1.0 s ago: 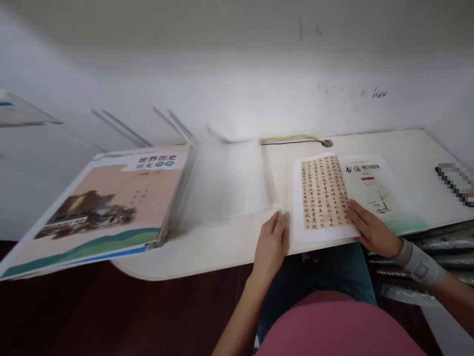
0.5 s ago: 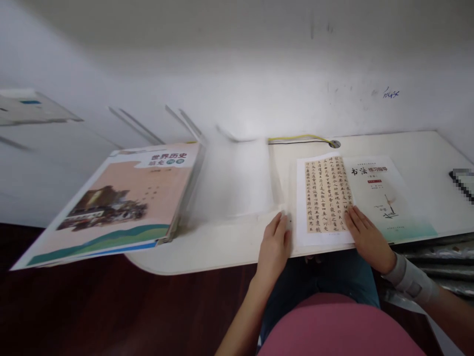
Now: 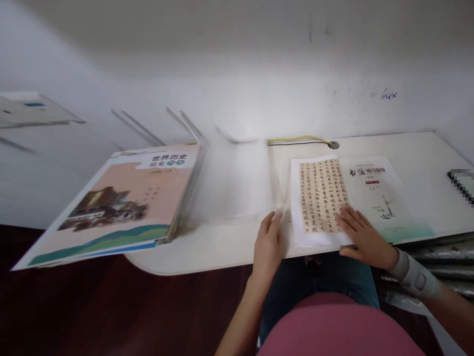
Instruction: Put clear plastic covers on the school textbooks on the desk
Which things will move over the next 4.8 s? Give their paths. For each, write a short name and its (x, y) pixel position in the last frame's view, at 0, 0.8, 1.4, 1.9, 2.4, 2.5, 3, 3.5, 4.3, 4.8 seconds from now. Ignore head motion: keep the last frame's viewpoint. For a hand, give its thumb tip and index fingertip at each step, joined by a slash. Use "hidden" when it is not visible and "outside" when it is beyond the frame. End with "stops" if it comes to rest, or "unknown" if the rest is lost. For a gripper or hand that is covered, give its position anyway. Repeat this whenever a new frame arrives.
white and green calligraphy textbook: (355, 202) (349, 201) (351, 202) (355, 203) (378, 193) (373, 192) (367, 188) (347, 207) (347, 207) (343, 210)
clear plastic book cover: (287, 203) (283, 200) (283, 202) (291, 194) (395, 200) (387, 200) (378, 197) (360, 211) (360, 209) (356, 212)
left hand: (276, 230)/(281, 216) (270, 227)/(270, 217) (270, 230)/(271, 223) (283, 215)/(285, 210) (371, 202)/(365, 177) (364, 202)/(352, 177) (366, 186)/(351, 168) (352, 211)/(346, 190) (379, 178)/(381, 181) (378, 180)/(380, 185)
right hand: (342, 246)/(336, 219) (324, 188)/(329, 171) (325, 236)/(321, 212) (325, 244)/(324, 215) (410, 230)/(404, 210) (413, 221)/(408, 208) (411, 179)/(415, 175) (390, 166)/(384, 170) (407, 171)/(397, 176) (394, 190)/(387, 187)

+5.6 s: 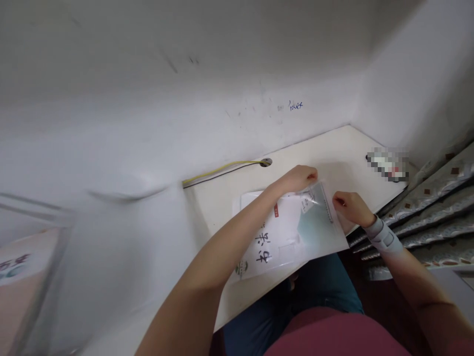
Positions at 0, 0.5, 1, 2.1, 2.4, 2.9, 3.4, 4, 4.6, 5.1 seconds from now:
white and green calligraphy textbook: (287, 229) (283, 228) (289, 218) (288, 219) (279, 221) (284, 225) (284, 227) (283, 221) (275, 221) (271, 221)
clear plastic book cover: (300, 227) (287, 232) (295, 218) (292, 221) (284, 221) (290, 226) (288, 232) (288, 223) (281, 221) (276, 221)
left hand: (313, 181)/(314, 186) (296, 188)/(297, 179) (241, 206)/(239, 207) (240, 197)/(241, 193) (227, 203)/(227, 194) (279, 203)/(262, 197) (278, 206)/(266, 188) (242, 209)/(227, 202) (228, 203)/(228, 194) (226, 199)/(226, 211)
right hand: (335, 203)/(335, 209) (305, 239)/(294, 224) (317, 175)/(319, 177) (308, 170)/(308, 170) (300, 172)/(300, 173) (301, 173)/(300, 175) unknown

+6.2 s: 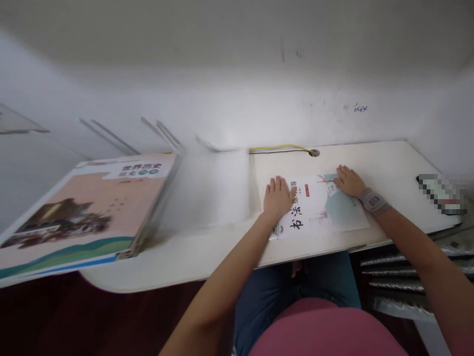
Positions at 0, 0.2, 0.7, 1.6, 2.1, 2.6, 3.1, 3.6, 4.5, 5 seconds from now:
white and green calligraphy textbook: (318, 205) (318, 204) (352, 167) (359, 159) stops
clear plastic book cover: (323, 207) (323, 206) (356, 169) (360, 160) stops
clear plastic book cover: hidden hidden hidden (215, 178) (208, 182) (272, 167) (285, 216) (268, 225) stops
pink world history textbook: (85, 213) (85, 213) (85, 213) (85, 213) (85, 213) (85, 213) (85, 213) (65, 218) (73, 216) (152, 173)
left hand: (294, 190)/(282, 180) (290, 222)/(281, 201) (337, 188)/(327, 175) (264, 185)/(260, 173) (238, 189)/(243, 196) (225, 194)/(230, 198) (228, 226)/(230, 225) (117, 218)/(116, 207) (96, 252)/(111, 242) unknown
right hand: (335, 179)/(336, 169) (334, 179)/(336, 169) (355, 201)/(359, 181) (346, 217)/(345, 206) (299, 226)/(300, 202) (350, 202)/(346, 189) (347, 232)/(338, 223) (334, 226)/(330, 212) (319, 236)/(315, 225) (317, 235)/(312, 225)

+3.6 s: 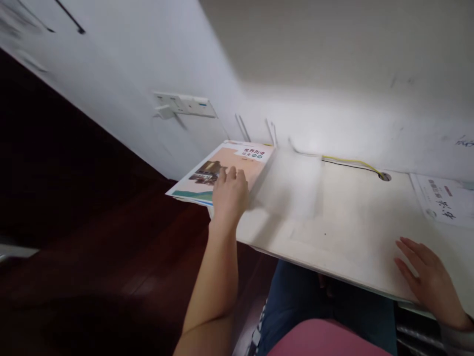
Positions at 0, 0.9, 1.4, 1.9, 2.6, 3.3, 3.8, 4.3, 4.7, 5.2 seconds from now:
pink world history textbook: (221, 172) (221, 172) (267, 159) (327, 143) (355, 218) (343, 215) (328, 212) (328, 206) stops
left hand: (246, 182)/(245, 174) (231, 199)/(234, 196) unknown
right hand: (399, 262)/(397, 245) (375, 265)/(372, 250) (373, 262)/(369, 249) (376, 259)/(370, 245) (386, 256)/(381, 244) (384, 257)/(379, 246) (383, 257)/(378, 245) (349, 257)/(352, 236) stops

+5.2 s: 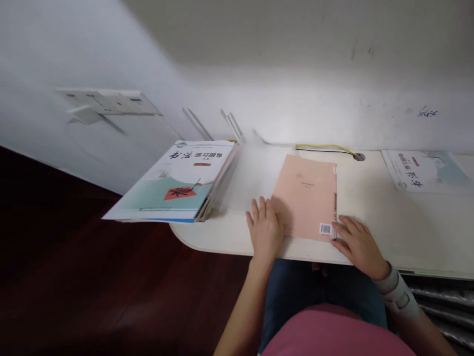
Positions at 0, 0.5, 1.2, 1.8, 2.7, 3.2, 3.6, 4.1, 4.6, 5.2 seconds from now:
clear plastic book cover: (352, 203) (352, 203) (352, 203) (352, 203) (352, 203) (352, 203) (352, 203) (391, 209) stops
pink world history textbook: (306, 197) (305, 196) (306, 197) (305, 196) (309, 194) (318, 199) (319, 199) (324, 201) (325, 200) (318, 202)
left hand: (277, 214)/(272, 202) (273, 212)/(269, 204) (268, 213)/(270, 209) (305, 215)/(309, 200) (327, 238)/(333, 210) (348, 228)/(359, 213) (364, 234)/(371, 224) (383, 240)/(384, 227) (388, 253)/(385, 241) (376, 186)/(377, 176)
right hand: (334, 241)/(332, 225) (334, 240)/(332, 225) (334, 241)/(332, 224) (341, 237)/(340, 219) (382, 249)/(380, 226) (383, 249)/(383, 226) (384, 248)/(382, 228) (387, 249)/(387, 224) (382, 253)/(382, 228) (381, 249)/(379, 230)

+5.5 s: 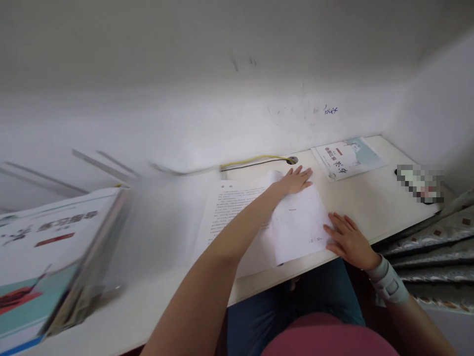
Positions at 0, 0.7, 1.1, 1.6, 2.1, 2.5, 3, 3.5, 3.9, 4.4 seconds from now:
pink world history textbook: (263, 221) (264, 219) (265, 221) (267, 219) (268, 220) (268, 222) (271, 221) (275, 223) stops
left hand: (311, 183)/(312, 173) (315, 240)/(308, 210) (324, 235)/(316, 206) (328, 232)/(320, 205) (289, 214)/(280, 194) (298, 230)/(290, 204) (298, 228)/(293, 206) (222, 241)/(205, 225) (214, 241)/(204, 229) (203, 242)/(203, 231)
right hand: (329, 246)/(324, 228) (338, 222)/(338, 203) (338, 221)/(338, 204) (338, 221)/(338, 205) (341, 218)/(340, 200) (341, 217)/(340, 201) (332, 224)/(331, 205) (321, 245)/(318, 223) (321, 243)/(321, 219) (301, 263)/(307, 227)

